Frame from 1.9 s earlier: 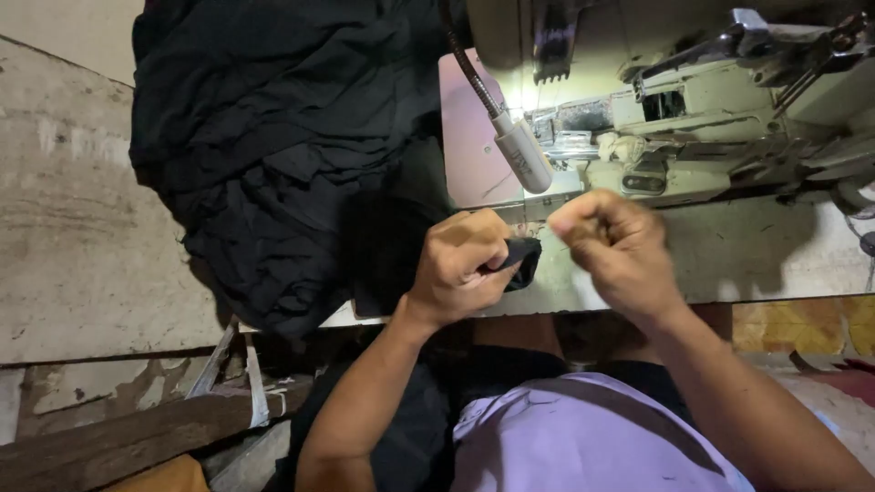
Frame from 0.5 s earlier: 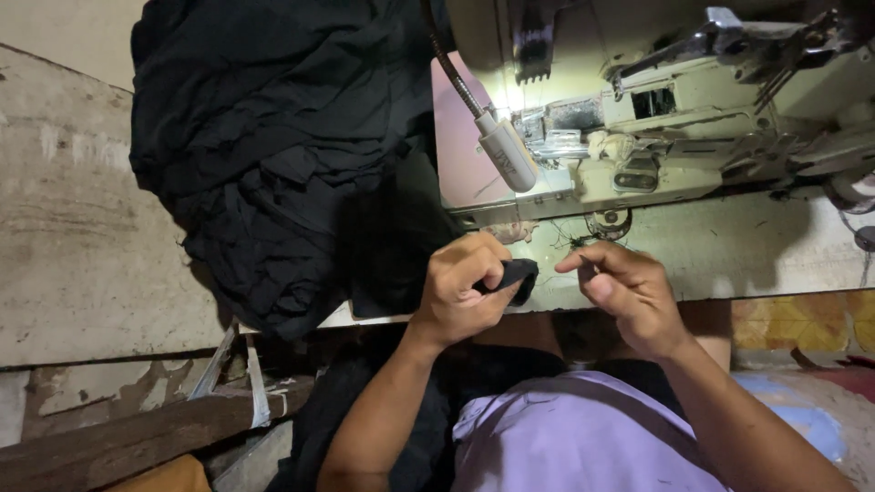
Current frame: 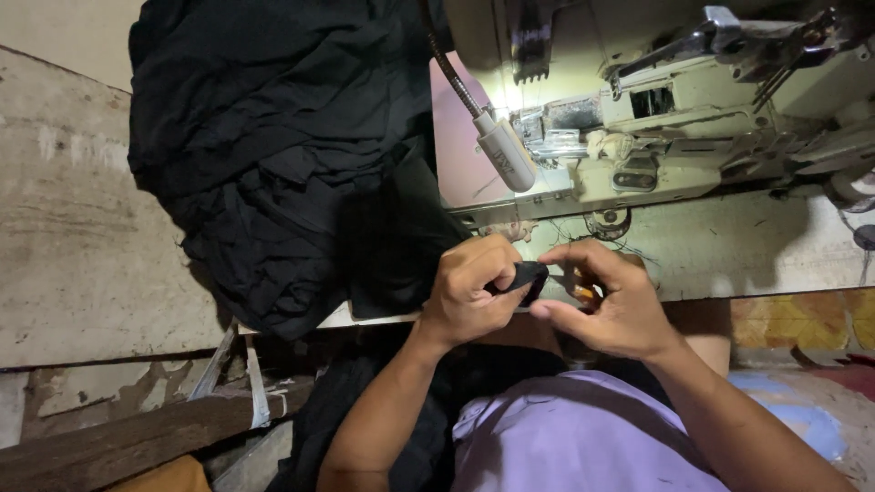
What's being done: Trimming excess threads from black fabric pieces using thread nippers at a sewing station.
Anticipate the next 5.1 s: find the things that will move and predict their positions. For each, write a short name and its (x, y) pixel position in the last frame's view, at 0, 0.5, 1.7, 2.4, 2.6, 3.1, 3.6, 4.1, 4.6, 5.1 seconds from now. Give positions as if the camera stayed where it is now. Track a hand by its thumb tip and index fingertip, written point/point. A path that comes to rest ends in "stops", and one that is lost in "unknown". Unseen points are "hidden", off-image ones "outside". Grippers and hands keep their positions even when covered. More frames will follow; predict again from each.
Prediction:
black fabric garment piece: (524, 280) (520, 271) (505, 262) (506, 252) (507, 263) (501, 267) (506, 258) (508, 266) (512, 263) (519, 263)
orange-handled thread nippers: (577, 287) (579, 278) (600, 248) (620, 267) (617, 267) (606, 266) (566, 264) (569, 233) (573, 236) (593, 229)
left hand: (536, 266)/(494, 296) (534, 257)/(522, 254) (516, 211)/(522, 220) (500, 211)/(508, 209) (506, 223)/(512, 219) (481, 242)/(486, 235) (483, 233)/(495, 217) (485, 222)/(504, 210) (493, 216)/(510, 207) (498, 219)/(513, 210)
right hand: (534, 305)/(543, 254) (550, 276)/(545, 269) (564, 228)/(569, 253) (576, 256)/(578, 268) (577, 258)/(589, 275) (584, 270)/(575, 259) (548, 260)/(541, 258) (560, 239)/(549, 228) (540, 242)/(532, 223) (548, 227)/(546, 232)

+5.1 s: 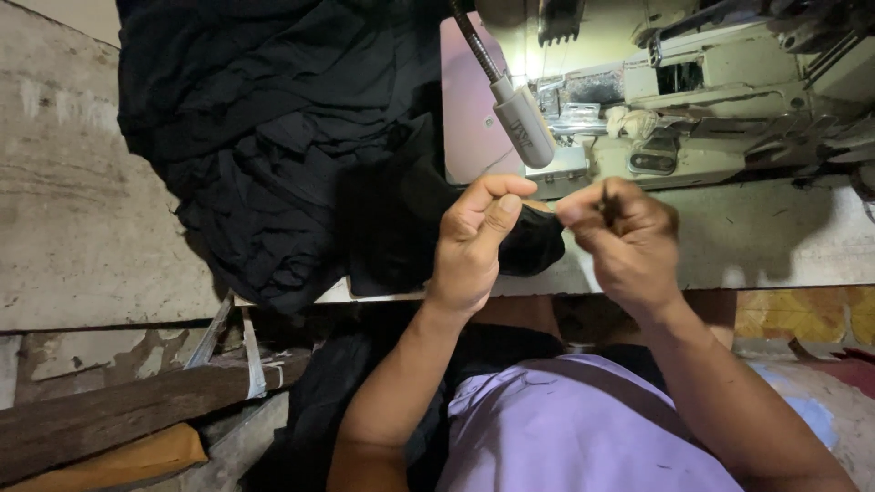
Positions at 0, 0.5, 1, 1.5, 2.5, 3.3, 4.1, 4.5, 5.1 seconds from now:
black fabric garment piece: (526, 242) (523, 253) (462, 228) (454, 222) (492, 243) (492, 243) (492, 243) (492, 243) (485, 235)
orange-handled thread nippers: (608, 208) (637, 199) (682, 193) (764, 206) (750, 234) (650, 262) (645, 249) (661, 241) (668, 249)
left hand: (509, 193)/(525, 184) (519, 200)/(537, 190) (563, 275)/(588, 281) (553, 260)/(573, 244) (636, 332)/(645, 337) (652, 370)/(672, 369) (510, 320)/(513, 324) (442, 290)/(437, 260) (445, 252)/(461, 243)
right hand: (560, 205)/(558, 209) (596, 194)/(586, 207) (648, 180)/(630, 202) (719, 192)/(719, 252) (708, 230)/(697, 252) (632, 255)/(623, 253) (627, 234)/(639, 246) (627, 229)/(649, 242) (559, 281)/(570, 281)

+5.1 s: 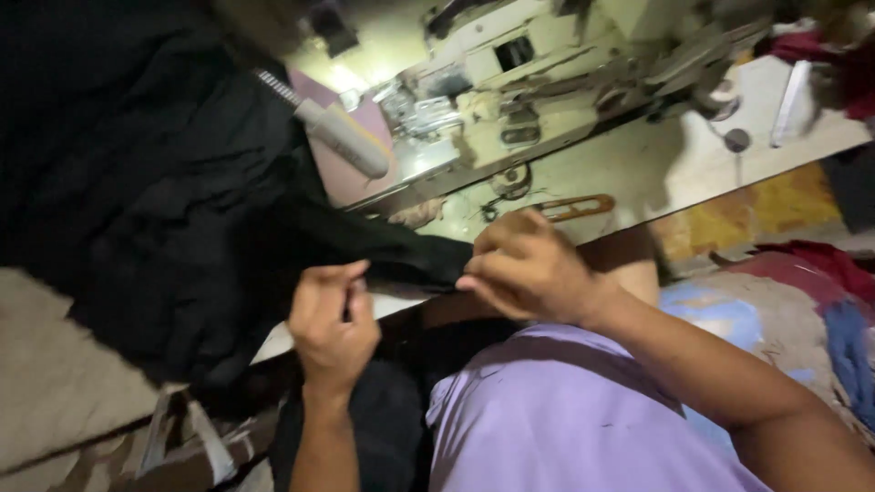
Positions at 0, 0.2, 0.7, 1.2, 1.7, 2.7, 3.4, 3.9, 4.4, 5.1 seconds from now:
black fabric garment piece: (390, 250) (395, 262) (398, 256) (334, 247) (297, 227) (393, 254) stops
left hand: (352, 279)/(364, 266) (361, 275)/(354, 250) (355, 277)/(350, 258) (347, 280)/(345, 261) (352, 288)/(334, 275) (156, 344)/(175, 336) (177, 264)/(192, 255) (263, 233)/(242, 202) (380, 267)/(372, 252) (461, 298)/(458, 248)
right hand: (460, 277)/(471, 274) (453, 288)/(460, 287) (458, 191)/(440, 185) (347, 258)/(331, 252) (258, 336)/(266, 304) (451, 277)/(439, 274) (498, 199)/(504, 194) (524, 125)/(530, 139) (547, 105)/(550, 119) (470, 287)/(466, 283)

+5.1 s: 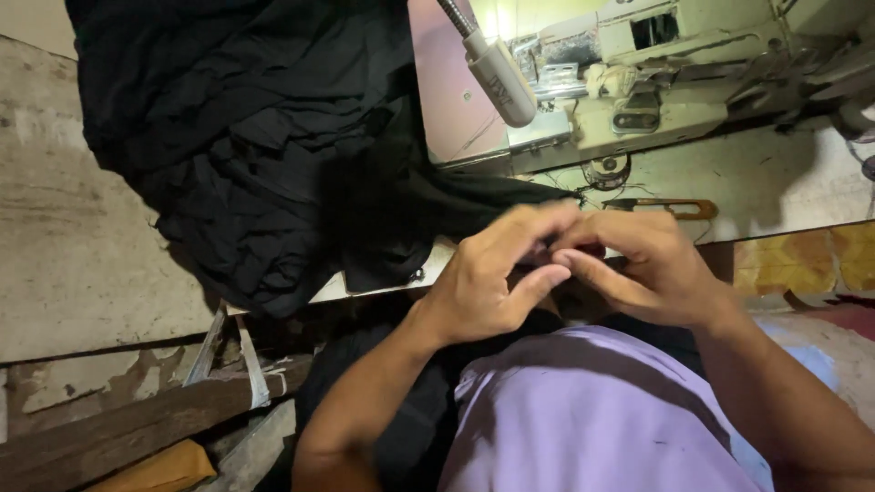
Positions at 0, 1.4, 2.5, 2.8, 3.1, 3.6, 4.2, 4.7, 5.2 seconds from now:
orange-handled thread nippers: (662, 208) (611, 208) (523, 171) (511, 173) (507, 172) (523, 154) (521, 158) (678, 185) (646, 198)
left hand: (561, 267)/(568, 215) (477, 232)/(480, 243) (439, 148)/(442, 162) (433, 158)/(436, 170) (445, 162)/(447, 173) (465, 168)/(464, 184) (473, 198)/(475, 207) (257, 422)/(321, 364) (161, 398)/(126, 398)
right hand: (566, 260)/(560, 256) (587, 230)/(591, 192) (515, 177)/(523, 153) (507, 187)/(517, 168) (514, 188)/(537, 187) (533, 142)/(535, 152) (518, 171)/(521, 154) (673, 161)/(673, 190) (635, 140)/(661, 119)

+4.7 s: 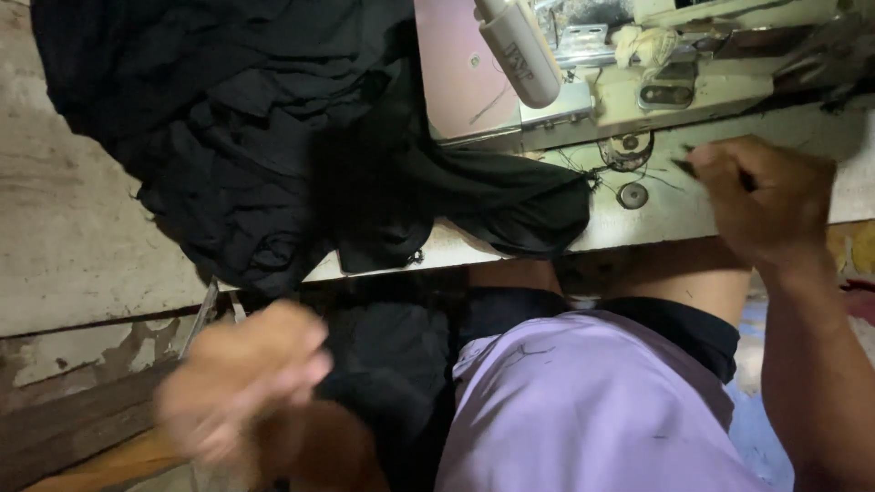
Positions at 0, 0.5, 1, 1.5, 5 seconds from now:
orange-handled thread nippers: (711, 172) (680, 191) hidden hidden hidden
cream sewing machine front cover: (664, 93) (664, 93) (660, 176) (641, 188) (641, 188)
left hand: (233, 448)/(307, 377) (141, 393)/(102, 394) (523, 132)/(535, 102) (456, 94)/(465, 100) (453, 94)/(462, 97)
right hand: (708, 143)/(702, 175) (675, 122)/(707, 99) (671, 227)/(681, 207) (727, 185)/(728, 167) (858, 138)/(870, 127)

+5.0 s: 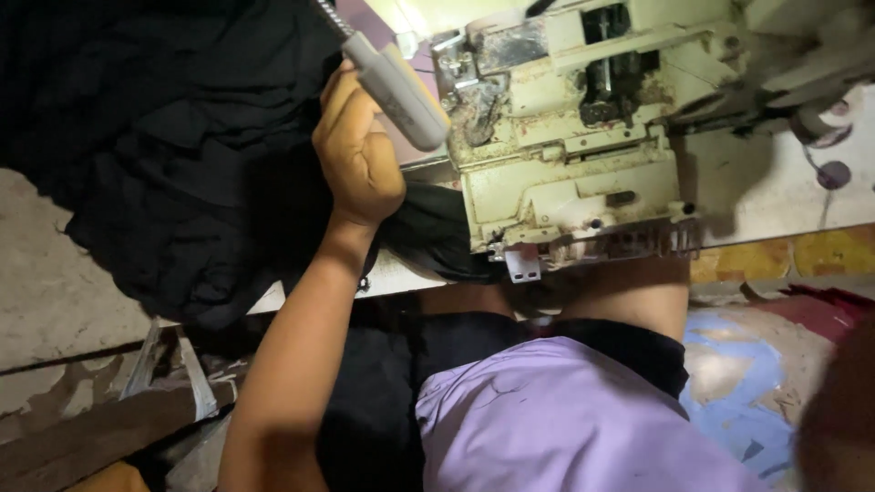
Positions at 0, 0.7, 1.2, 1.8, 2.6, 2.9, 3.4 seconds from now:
left hand: (368, 133)/(378, 135) (375, 139)/(401, 122) (376, 141)/(394, 133) (375, 140)/(399, 129) (379, 88)/(389, 63) (373, 103)/(404, 53) (407, 51)/(391, 41)
right hand: (760, 164)/(769, 154) (534, 53)/(560, 65) (531, 57)/(558, 73) (522, 59)/(558, 86) (514, 117)/(518, 127) (488, 101)/(505, 135) (492, 113)/(496, 141)

